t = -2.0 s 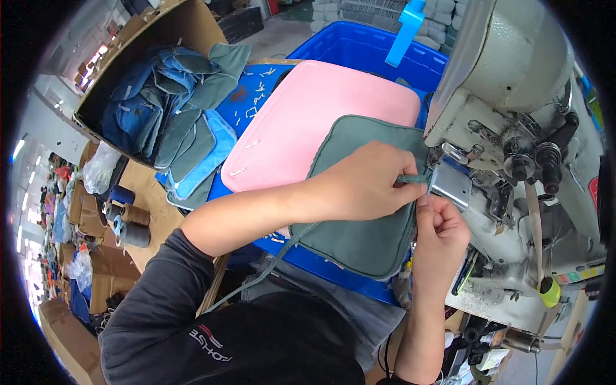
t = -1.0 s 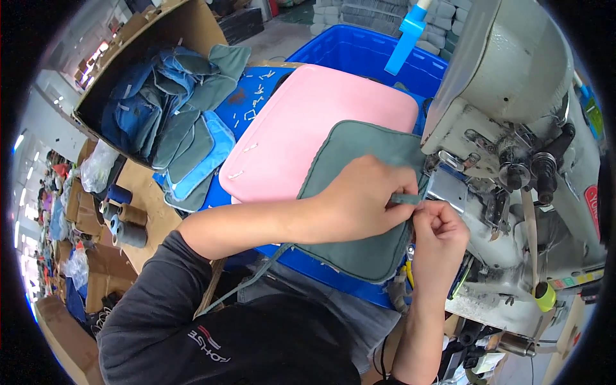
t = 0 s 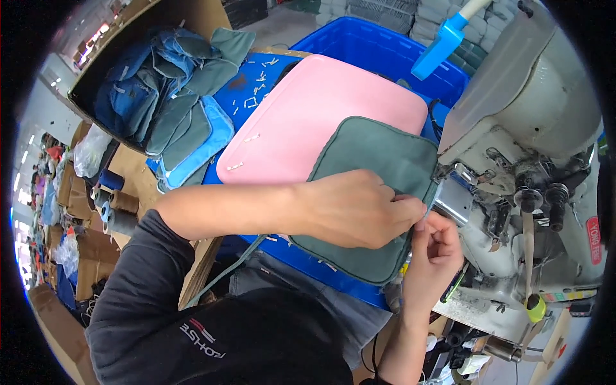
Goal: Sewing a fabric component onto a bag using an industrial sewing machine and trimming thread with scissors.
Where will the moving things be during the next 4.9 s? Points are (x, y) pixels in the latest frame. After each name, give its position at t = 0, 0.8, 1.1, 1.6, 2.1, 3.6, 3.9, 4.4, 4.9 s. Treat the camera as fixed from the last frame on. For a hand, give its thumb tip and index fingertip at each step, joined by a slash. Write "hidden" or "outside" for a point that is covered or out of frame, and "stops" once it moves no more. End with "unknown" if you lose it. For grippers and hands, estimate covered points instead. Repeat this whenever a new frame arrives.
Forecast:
gray-green fabric panel: (371, 193) (374, 184) (376, 178) (374, 170) (379, 157) (341, 157) (336, 153) (323, 167) (318, 188)
long gray-green piping strip: (252, 248) (252, 248) (255, 247) (256, 253) (248, 254) (219, 271) (210, 274) (216, 279) (237, 221)
scissors with yellow and green handles: (402, 273) (402, 273) (402, 273) (402, 273) (402, 273) (394, 247) (401, 280) (383, 250) (401, 251)
left hand: (385, 223)/(416, 206) (397, 215)/(414, 201) (407, 214)/(411, 199) (389, 248)/(421, 214) (367, 230)/(400, 208) (325, 221)/(356, 198) (320, 216)/(352, 190) (304, 233)/(335, 201) (358, 157)/(380, 144)
right hand: (416, 219)/(420, 215) (417, 219)/(423, 199) (422, 221)/(429, 203) (424, 214)/(426, 204) (420, 226)/(419, 216) (373, 257)/(402, 246) (376, 292)/(393, 283) (381, 263)/(368, 265) (395, 280)/(416, 262)

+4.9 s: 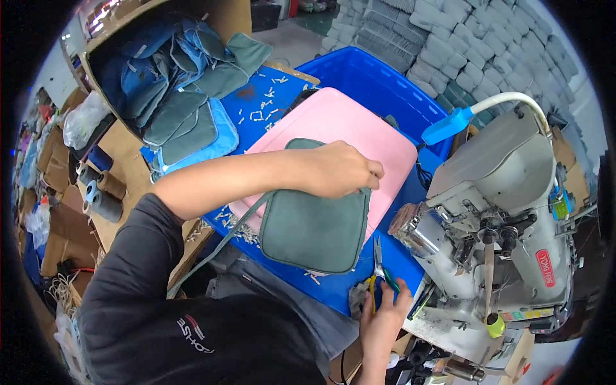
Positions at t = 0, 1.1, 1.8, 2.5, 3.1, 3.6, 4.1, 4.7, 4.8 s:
gray-green fabric panel: (316, 210) (319, 281) (322, 147) hidden hidden hidden hidden hidden hidden
long gray-green piping strip: (236, 228) (240, 267) (175, 246) (276, 295) (194, 249) (144, 303) (113, 295) (303, 337) (315, 336)
left hand: (355, 189)/(375, 181) (346, 236)/(360, 227) (211, 167)/(214, 169) (290, 146)/(304, 186) (119, 223)/(120, 216) (47, 244)/(60, 244) unknown
right hand: (371, 297)/(390, 283) (369, 254)/(377, 253) (370, 131)/(364, 134) (305, 237)/(309, 247) (464, 247)/(441, 272) (463, 272)/(437, 260) (444, 285)/(421, 275) (340, 289)/(334, 295) (346, 292)/(340, 297)

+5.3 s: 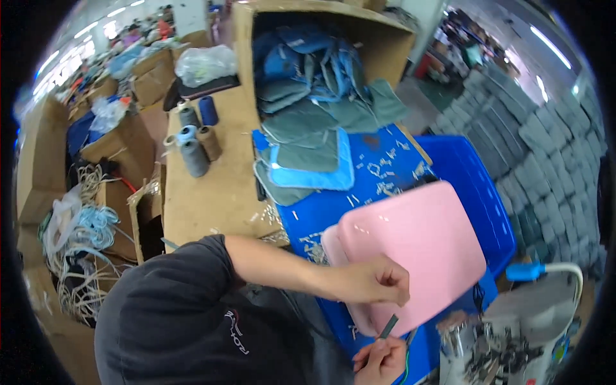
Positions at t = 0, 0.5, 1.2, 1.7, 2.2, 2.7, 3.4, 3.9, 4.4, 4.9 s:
gray-green fabric panel: (298, 121) (307, 121) (452, 185) (414, 287) (397, 312) (406, 322) (414, 339) (411, 338) (409, 329) (415, 318)
long gray-green piping strip: (313, 327) (282, 286) (288, 303) (288, 295) (325, 330) (339, 340) (371, 370) (368, 364) (339, 336) (338, 335)
left hand: (405, 299)/(398, 302) (301, 142)/(301, 127) (438, 164)/(445, 159) (370, 342)/(370, 336) (416, 320)/(421, 319) (424, 333)/(428, 328) (414, 322)/(420, 316) (414, 330)/(427, 323) (427, 340)/(433, 336) (439, 332)/(439, 329)
right hand: (383, 339)/(378, 340) (387, 334)/(384, 332) (393, 354)/(390, 355) (409, 339)/(404, 339) (397, 345)/(403, 347) (413, 354)/(418, 357) (416, 347)/(423, 351) (406, 353)/(412, 353) (411, 356)/(412, 358) (422, 353)/(423, 356)

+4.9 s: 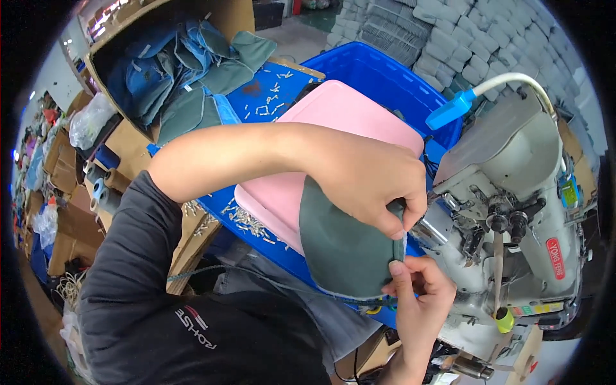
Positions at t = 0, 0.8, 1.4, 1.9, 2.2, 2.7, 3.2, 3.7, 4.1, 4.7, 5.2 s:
gray-green fabric panel: (351, 231) (361, 216) (368, 201) (379, 184) (379, 182) (381, 184) (382, 175) (386, 168) (385, 165) (370, 171) (361, 184)
long gray-green piping strip: (284, 286) (306, 285) (320, 288) (322, 301) (338, 327) (332, 309) (324, 298) (322, 288) (319, 284) (317, 282) (318, 277)
left hand: (391, 234)/(391, 231) (419, 199)/(423, 197) (431, 187)/(446, 182) (385, 248)/(410, 236) (392, 246)/(409, 236) (384, 253)/(407, 247) (382, 246)/(402, 239) (386, 237)/(407, 228) (381, 225)/(406, 224) (384, 233)/(407, 226) (384, 233)/(411, 226)
right hand: (394, 264)/(399, 267) (414, 232)/(403, 239) (418, 219)/(406, 228) (399, 281)/(390, 276) (338, 334)/(339, 321) (393, 245)/(390, 248) (398, 233)/(398, 233) (392, 225)/(388, 230) (395, 221)/(388, 227) (395, 226)/(391, 226) (391, 231)/(386, 233)

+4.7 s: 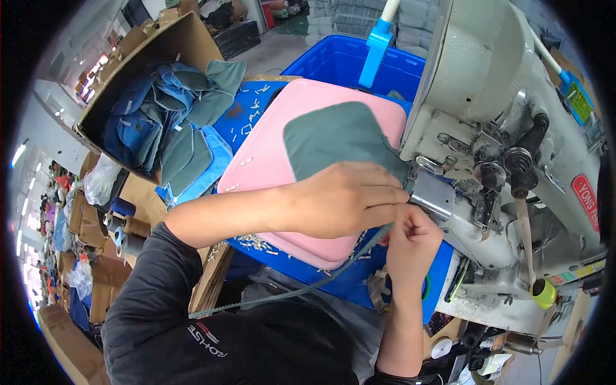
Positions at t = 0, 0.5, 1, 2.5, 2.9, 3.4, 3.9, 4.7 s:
gray-green fabric panel: (345, 159) (338, 175) (336, 186) (342, 161) (338, 170) (342, 173) (339, 202) (349, 206)
long gray-green piping strip: (313, 286) (312, 281) (307, 281) (316, 260) (316, 271) (317, 274) (313, 273) (320, 283)
left hand: (376, 221)/(398, 207) (374, 221)/(400, 207) (375, 229)/(397, 216) (376, 210)/(396, 199) (378, 213)/(398, 206) (379, 208)/(397, 203) (374, 217)/(400, 205) (376, 238)/(400, 224)
right hand: (392, 211)/(386, 212) (388, 217)/(383, 221) (402, 216)/(395, 221) (393, 209)/(386, 213) (390, 209)/(385, 212) (386, 212)/(380, 218) (401, 208)/(394, 214) (400, 222)/(400, 213)

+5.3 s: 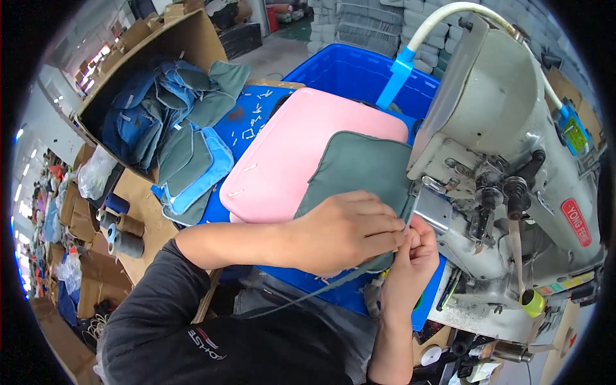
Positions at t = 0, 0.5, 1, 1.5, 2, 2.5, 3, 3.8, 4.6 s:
gray-green fabric panel: (354, 197) (362, 179) (365, 170) (366, 167) (351, 173) (344, 186) (340, 203) (343, 192) (347, 178)
long gray-green piping strip: (322, 290) (323, 288) (324, 284) (317, 273) (320, 279) (319, 278) (320, 278) (323, 287) (326, 270)
left hand: (377, 253)/(399, 238) (380, 249)/(402, 235) (377, 236)/(400, 231) (377, 223)/(399, 218) (378, 230)/(400, 219) (378, 225)/(403, 219) (377, 227)/(403, 220) (377, 244)/(396, 234) (386, 224)/(398, 212)
right hand: (404, 226)/(405, 216) (407, 225)/(408, 218) (400, 223)/(395, 224) (379, 224)/(374, 226) (396, 223)/(391, 224) (398, 223)/(391, 228) (398, 225)/(394, 231) (390, 241)/(386, 255) (374, 231)/(371, 225)

